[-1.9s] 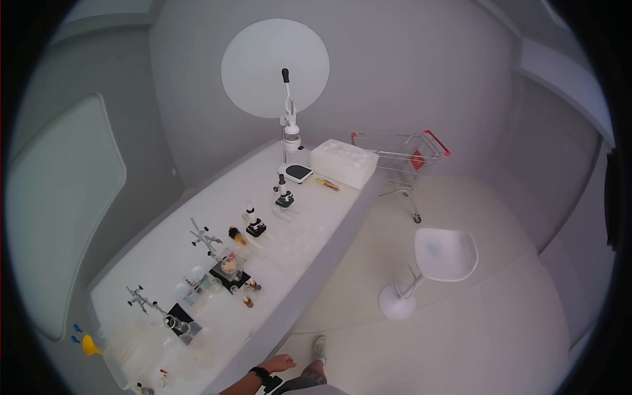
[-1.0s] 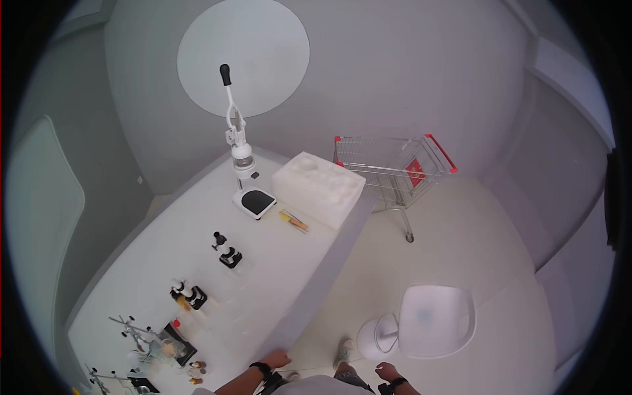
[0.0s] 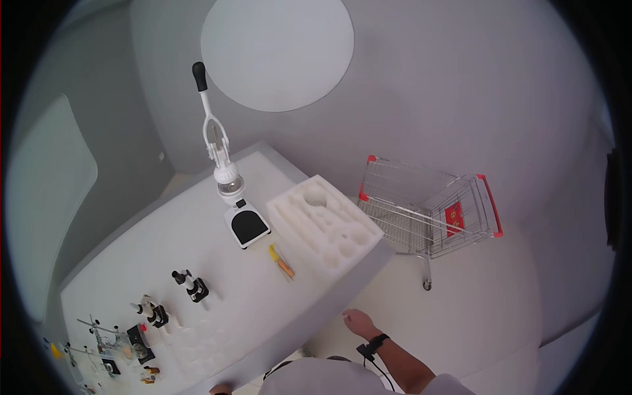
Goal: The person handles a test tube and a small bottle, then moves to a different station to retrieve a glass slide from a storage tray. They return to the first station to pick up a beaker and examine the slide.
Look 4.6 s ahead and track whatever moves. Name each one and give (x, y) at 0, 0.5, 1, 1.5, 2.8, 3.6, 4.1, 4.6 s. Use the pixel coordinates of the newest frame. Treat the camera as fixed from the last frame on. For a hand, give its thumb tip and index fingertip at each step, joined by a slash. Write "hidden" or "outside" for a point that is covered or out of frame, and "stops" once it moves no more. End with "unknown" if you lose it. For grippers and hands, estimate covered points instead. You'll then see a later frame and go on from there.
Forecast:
small clear test tube: hidden hidden hidden (331, 217) (304, 308) (282, 347) (277, 335) (310, 282)
metal tweezers: (282, 272) (282, 272) (282, 272) (282, 272) hidden hidden (275, 281) (344, 223)
left hand: (232, 383)/(228, 381) (246, 392)/(239, 391) (303, 375)/(300, 382) (315, 325)/(310, 336) (308, 313)/(312, 314) (286, 353)/(290, 353) (282, 342)/(283, 340) (310, 288)/(314, 291)
right hand: (345, 319)/(344, 315) (341, 236)/(338, 234) (335, 232)/(334, 231) (334, 222)/(331, 217) (290, 273)/(289, 270) (281, 284)/(277, 281) (272, 282)/(273, 280) (346, 223)/(344, 221)

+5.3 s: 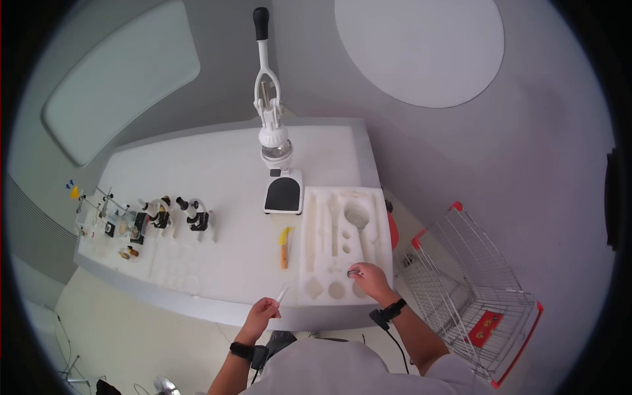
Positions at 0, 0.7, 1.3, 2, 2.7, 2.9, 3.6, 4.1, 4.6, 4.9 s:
small clear test tube: (281, 294) (282, 291) (276, 290) (270, 288) (204, 302) (166, 312) (114, 349) (84, 313) (76, 280) (75, 270)
metal tweezers: (354, 273) (356, 271) (351, 255) (336, 263) (253, 273) (213, 279) (107, 282) (87, 245) (102, 202) (111, 202)
small metal weight: (350, 275) (350, 274) (343, 260) (333, 269) (259, 280) (221, 287) hidden hidden hidden (112, 207)
right hand: (353, 276)/(353, 270) (355, 274)/(354, 271) (352, 259)/(352, 253) (333, 270)/(339, 265) (251, 278)/(253, 272) (211, 285)/(215, 280) (103, 283)/(104, 281) (83, 246)/(84, 244) (97, 205)/(99, 203) (108, 206)/(110, 205)

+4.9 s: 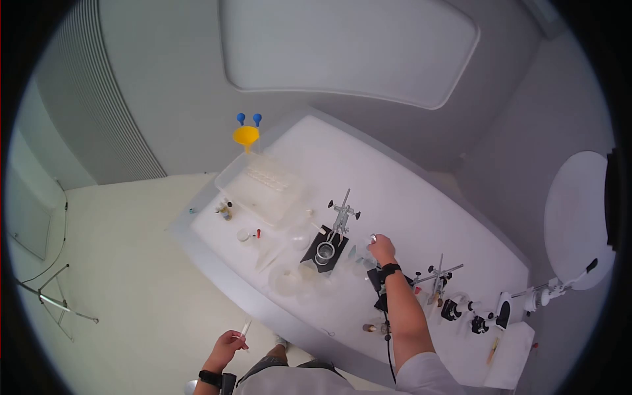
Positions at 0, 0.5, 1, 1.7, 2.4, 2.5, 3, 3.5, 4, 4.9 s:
small clear test tube: (245, 329) (244, 306) (310, 323) (363, 353) (484, 273) (480, 270) (478, 272) hidden hidden hidden
metal tweezers: (373, 239) (380, 239) (377, 282) (364, 362) (490, 270) (488, 268) (485, 268) (482, 292) (348, 329) (389, 391)
left hand: (243, 338)/(243, 339) (241, 315)/(241, 314) (306, 329)/(303, 326) (354, 356)/(351, 357) (310, 365)/(318, 371) (306, 366)/(314, 372) (309, 366)/(316, 371) (304, 362)/(309, 366) (285, 331)/(288, 334) outside
right hand: (371, 246)/(373, 244) (374, 245)/(381, 240) (317, 346)/(308, 335) (369, 376)/(369, 373) (493, 273)/(493, 277) (489, 271)/(490, 276) (487, 272)/(487, 278) (479, 297)/(478, 296) (351, 328)/(349, 326) outside

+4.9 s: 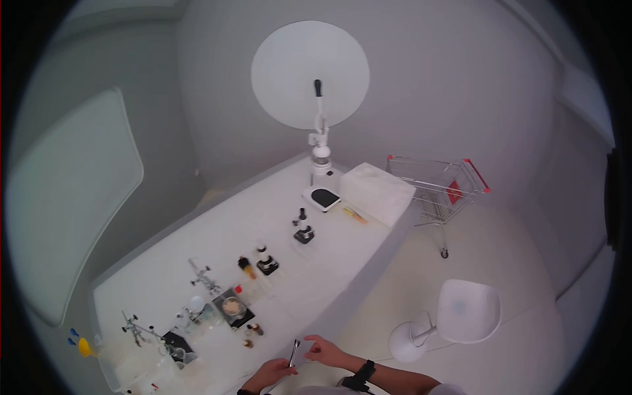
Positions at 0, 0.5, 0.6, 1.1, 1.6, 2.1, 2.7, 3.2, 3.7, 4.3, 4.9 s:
metal tweezers: (293, 354) (364, 300) (363, 289) (348, 242) stops
clear glass tube with a bulb: hidden hidden hidden hidden hidden (374, 170) (368, 173) (374, 158) (383, 178) (382, 270) (384, 340)
left hand: (294, 369)/(294, 369) (370, 310)/(364, 317) (365, 298)/(360, 306) (350, 244)/(347, 249) (350, 244)/(347, 250) (373, 255)/(359, 261) (376, 257)/(360, 264) (377, 256)/(360, 262) (375, 255)/(362, 263) (381, 295)/(374, 296) (388, 350)/(369, 352)
right hand: (305, 355)/(305, 343) (402, 319)/(399, 313) (405, 314)/(403, 309) (429, 264)/(428, 263) (412, 219)/(410, 219) (389, 182)/(386, 179) (371, 179)/(370, 178) (376, 162)/(373, 159) (383, 184)/(381, 184) (383, 275)/(376, 279) (386, 322)/(389, 326)

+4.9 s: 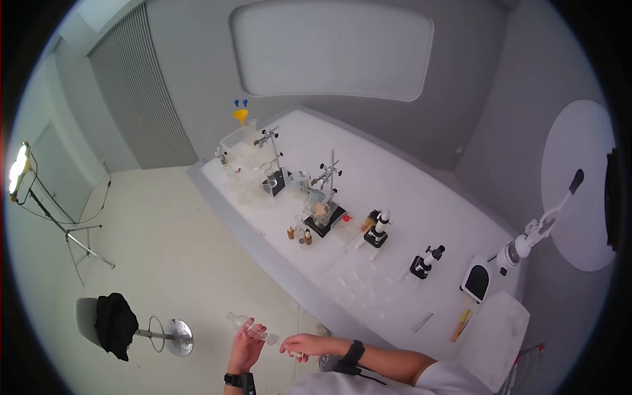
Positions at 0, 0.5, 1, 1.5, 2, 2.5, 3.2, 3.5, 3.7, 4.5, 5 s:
clear glass tube with a bulb: (255, 332) (274, 268) (372, 257) (346, 229) (341, 229) (343, 233) hidden hidden hidden hidden hidden
left hand: (243, 334)/(252, 320) (263, 272)/(271, 258) (310, 253)/(318, 247) (263, 257)/(267, 257) (208, 283)/(213, 284) (222, 290)/(226, 290) (318, 305)/(317, 298) (323, 317)/(326, 301) (325, 321)/(325, 301) (334, 321)/(327, 301) (386, 352)/(378, 348)
right hand: (285, 346)/(283, 352) (294, 306)/(288, 306) (363, 267)/(365, 262) (333, 249)/(333, 249) (333, 237)/(332, 239) (333, 242)/(336, 243) (350, 387)/(353, 382) outside outside (432, 354)/(431, 352) (494, 343)/(496, 338)

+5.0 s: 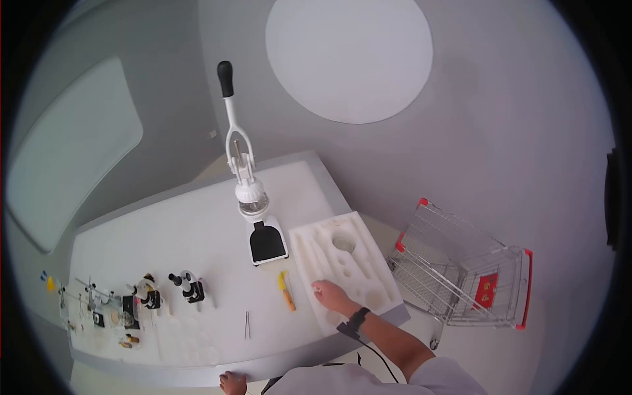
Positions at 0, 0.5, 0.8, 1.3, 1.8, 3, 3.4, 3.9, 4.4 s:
long clear glass cylinder: (310, 259) (307, 259) (307, 263) (303, 278) (252, 328) (260, 348) (257, 348) (250, 354) (213, 377)
clear glass beaker: (344, 240) (344, 240) (344, 240) (344, 240) (344, 240) (344, 240) (339, 239) (337, 234) (265, 346)
left hand: (240, 374)/(232, 375) (247, 379)/(226, 372) (247, 379)/(226, 373) (274, 345)/(260, 330) (270, 342)/(264, 343) (277, 360)/(273, 364) (275, 363)/(271, 367) (267, 367)/(263, 368) (228, 392)/(225, 391)
right hand: (316, 293)/(314, 285) (301, 247)/(304, 246) (305, 244)/(305, 240) (311, 280)/(309, 278) (319, 278)/(316, 270) (348, 249)/(336, 238) (349, 241)/(335, 232) (351, 238)/(337, 215) (280, 348)/(256, 328)

